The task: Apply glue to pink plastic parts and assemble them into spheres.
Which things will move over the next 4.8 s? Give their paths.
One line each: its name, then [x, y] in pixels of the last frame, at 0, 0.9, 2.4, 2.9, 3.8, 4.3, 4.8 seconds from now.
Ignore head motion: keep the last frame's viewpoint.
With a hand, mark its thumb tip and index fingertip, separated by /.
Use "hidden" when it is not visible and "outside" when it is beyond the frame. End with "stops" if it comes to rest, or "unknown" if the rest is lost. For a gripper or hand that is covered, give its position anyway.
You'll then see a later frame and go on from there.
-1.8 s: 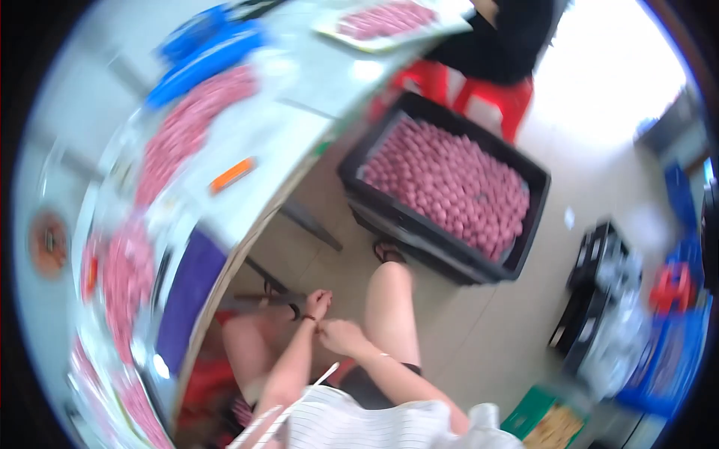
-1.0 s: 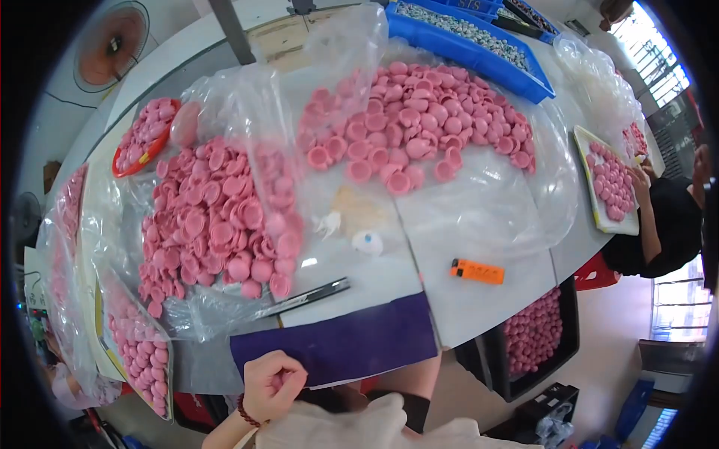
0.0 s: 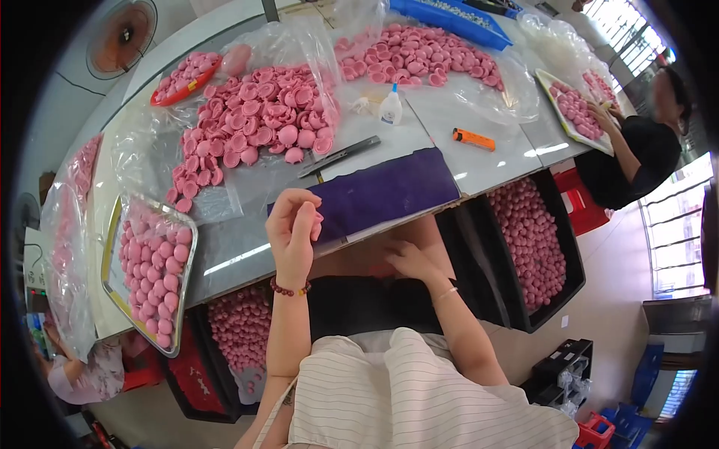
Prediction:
white glue bottle with blue nozzle: [391, 108] [391, 108] [421, 113] [434, 137] [425, 146] stops
pink rimmed half shell: [316, 224] [327, 206] [372, 181] [367, 174] [375, 181] stops
left hand: [307, 201]/[316, 204] [325, 209]/[316, 180] [370, 191]/[358, 170] [371, 193]/[354, 162] [376, 199]/[363, 168] stops
right hand: [385, 255]/[383, 252] [461, 247]/[455, 254] [411, 128]/[409, 116] [451, 146]/[432, 137] [438, 151]/[409, 161] stops

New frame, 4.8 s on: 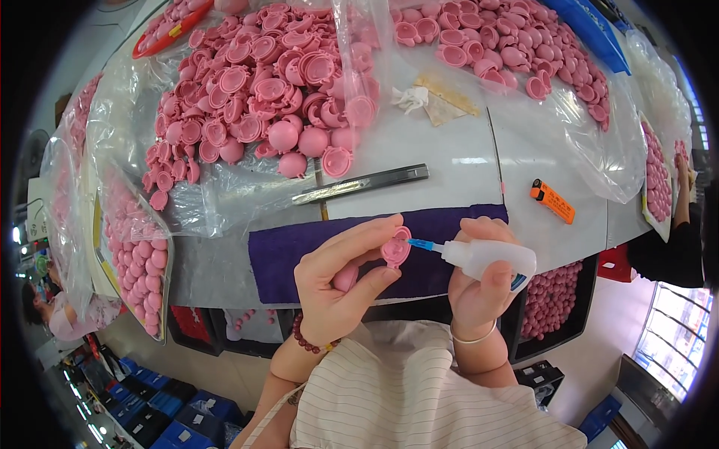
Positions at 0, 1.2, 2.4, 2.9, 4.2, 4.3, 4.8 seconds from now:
white glue bottle with blue nozzle: [489, 259] [483, 169] [483, 169] [483, 169] [483, 169] [483, 169] [473, 245]
pink rimmed half shell: [397, 247] [322, 236] [373, 260] [406, 262] [397, 274] [396, 274] [371, 295]
pink domed half shell: [345, 276] hidden [434, 252] [445, 276] [410, 274] [409, 274] [382, 297]
left hand: [394, 271]/[390, 224] [313, 268]/[307, 195] [351, 276]/[371, 218] [399, 288]/[399, 234] [412, 299]/[401, 252] [414, 304]/[406, 255] [377, 339]/[376, 244]
right hand: [500, 266]/[463, 223] [337, 295]/[332, 260] [438, 270]/[436, 241] [437, 280]/[444, 250] [506, 214]/[534, 188] [504, 188]/[533, 162] [479, 256]/[475, 222]

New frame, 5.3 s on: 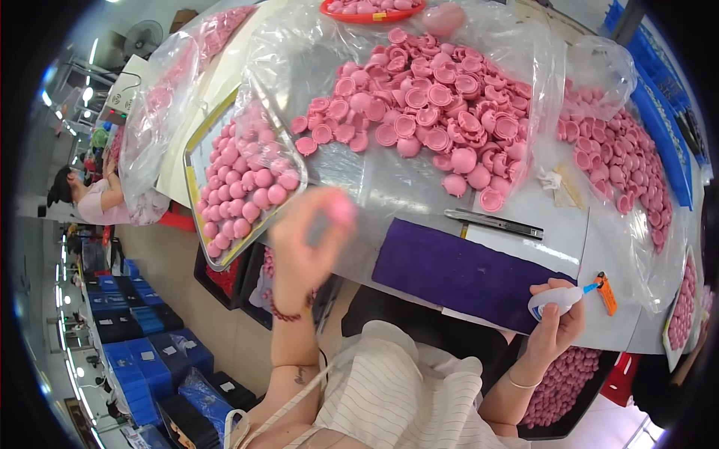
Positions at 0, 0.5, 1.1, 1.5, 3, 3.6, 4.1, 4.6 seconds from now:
white glue bottle with blue nozzle: [555, 301] [549, 297] [566, 309] [548, 311] [558, 313] [558, 311] [574, 236] [571, 238]
pink rimmed half shell: [338, 208] [232, 166] hidden hidden hidden hidden hidden hidden
pink domed half shell: [345, 211] [237, 168] hidden hidden hidden hidden hidden hidden
pink rimmed half shell: hidden hidden [405, 209] [500, 292] [499, 277] [495, 276] [471, 282] [492, 288]
left hand: [342, 227]/[338, 204] [247, 175]/[240, 147] [406, 224]/[408, 202] [493, 307]/[503, 280] [492, 296]/[497, 254] [486, 294]/[498, 259] [457, 291]/[476, 253] [481, 309]/[493, 266]
right hand: [554, 300]/[555, 280] [547, 297]/[547, 279] [567, 315]/[553, 291] [559, 319]/[531, 299] [549, 340]/[545, 285] [550, 330]/[545, 285] [572, 251]/[593, 235] [642, 213]/[652, 199]

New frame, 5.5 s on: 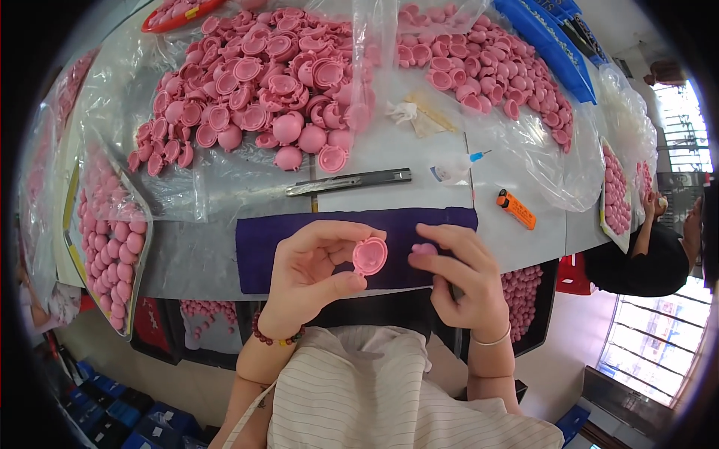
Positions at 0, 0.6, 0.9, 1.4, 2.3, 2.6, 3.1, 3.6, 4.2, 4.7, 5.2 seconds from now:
white glue bottle with blue nozzle: [451, 169] [451, 169] [451, 169] [451, 169] [463, 231] [460, 224] [456, 233] [451, 232] [435, 262] [484, 229] [463, 256]
pink rimmed half shell: [370, 256] [383, 262] [384, 262] [377, 258] [347, 273] [349, 261] [111, 245] hidden hidden hidden hidden
pink domed half shell: [424, 254] [396, 261] [397, 260] [386, 260] [356, 279] [357, 263] [115, 247] hidden hidden hidden hidden
pink rimmed half shell: hidden hidden hidden hidden hidden hidden hidden hidden [380, 254] [369, 236] [380, 242]
left hand: [366, 283]/[360, 228] [382, 284]/[381, 239] [383, 283]/[384, 241] [388, 288]/[384, 237] [355, 300]/[366, 256] [354, 279]/[361, 239] [128, 245]/[115, 229] [160, 195]/[152, 175] [372, 262]/[380, 235] [364, 253]/[362, 209] [371, 257]/[368, 214]
right hand: [431, 269]/[418, 259] [393, 276]/[400, 251] [393, 276]/[403, 253] [388, 272]/[400, 269] [475, 238]/[464, 197] [470, 233]/[450, 201] [477, 241]/[453, 210] [467, 241]/[446, 209] [450, 276]/[415, 243] [488, 258]/[474, 201] [481, 286]/[436, 227]

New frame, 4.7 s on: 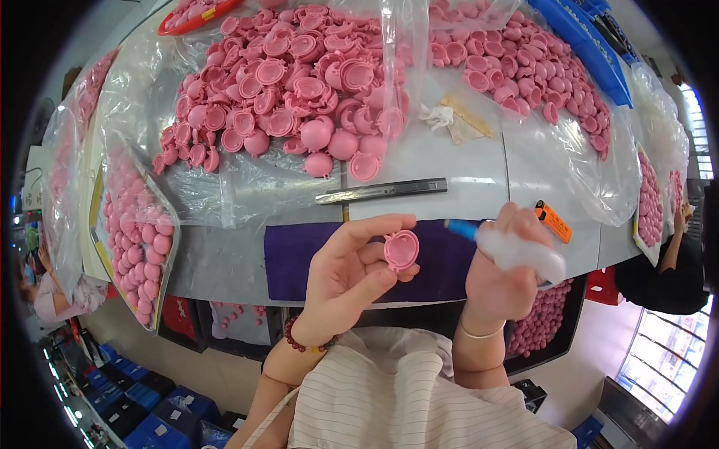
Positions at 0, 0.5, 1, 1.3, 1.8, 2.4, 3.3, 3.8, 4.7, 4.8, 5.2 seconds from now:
white glue bottle with blue nozzle: [520, 253] [496, 281] [497, 281] [504, 282] [500, 284] [498, 181] [496, 183] [496, 183] [496, 183] [496, 183] [527, 225]
pink rimmed half shell: [401, 249] [412, 255] [413, 257] [413, 257] [411, 253] [381, 275] [395, 269] [420, 271] [409, 267] [405, 273] [404, 281]
pink domed half shell: hidden hidden hidden hidden hidden hidden [466, 257] [460, 266] [422, 269] [419, 273] [418, 282]
left hand: [395, 267]/[394, 219] [401, 271]/[401, 225] [405, 273]/[404, 227] [406, 274]/[405, 227] [402, 273]/[406, 228] [356, 284]/[383, 234] [379, 292]/[389, 238] [419, 300]/[414, 248] [425, 301]/[417, 239] [423, 307]/[417, 247] [419, 318]/[418, 261]
right hand: [522, 281]/[511, 217] [511, 313]/[471, 244] [509, 315]/[474, 240] [516, 311]/[480, 239] [512, 315]/[490, 237] [505, 194]/[526, 169] [469, 279]/[469, 249] [457, 283]/[465, 248] [496, 254]/[529, 227] [513, 217]/[547, 188] [508, 230]/[516, 192]

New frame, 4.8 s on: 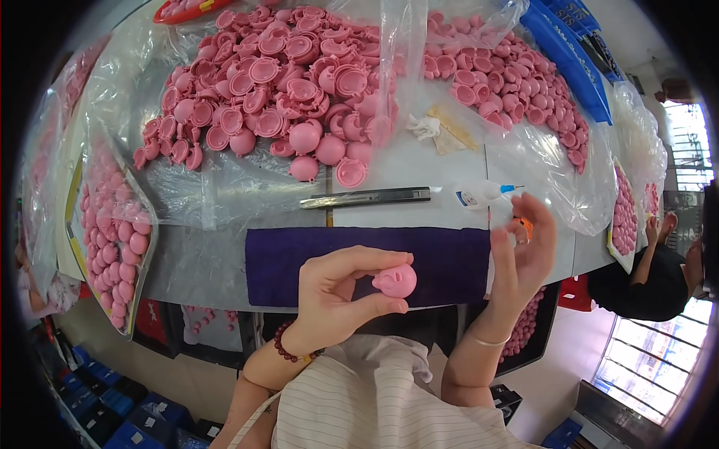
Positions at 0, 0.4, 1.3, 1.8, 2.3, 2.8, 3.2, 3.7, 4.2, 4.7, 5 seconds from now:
white glue bottle with blue nozzle: [477, 195] [508, 235] [484, 251] [476, 252] [483, 259] [439, 269] [452, 250] [447, 274] [441, 274] [487, 279] [468, 288]
pink rimmed half shell: [389, 281] [388, 288] [305, 292] hidden hidden hidden hidden hidden hidden hidden hidden
pink domed half shell: [402, 281] [402, 289] [317, 293] hidden hidden hidden hidden hidden hidden hidden hidden
pink rimmed half shell: hidden hidden hidden hidden [356, 260] [390, 266] [401, 235] [389, 268] [389, 273] [381, 255] [381, 254]
left hand: [406, 313]/[401, 255] [404, 324]/[402, 268] [312, 301]/[295, 263] [148, 220]/[139, 206] [346, 270]/[347, 235] [382, 270]/[403, 240] [386, 256]/[397, 233] [391, 280]/[391, 242] [392, 298]/[390, 238] [374, 276]/[373, 219] [375, 280]/[374, 228]
right hand: [493, 227]/[527, 200] [490, 240]/[497, 204] [498, 256]/[474, 226] [489, 260]/[465, 228] [498, 269]/[460, 239] [463, 274]/[416, 257] [472, 252]/[436, 236] [459, 289]/[424, 257] [453, 297]/[419, 250] [502, 320]/[456, 244] [470, 304]/[444, 248]

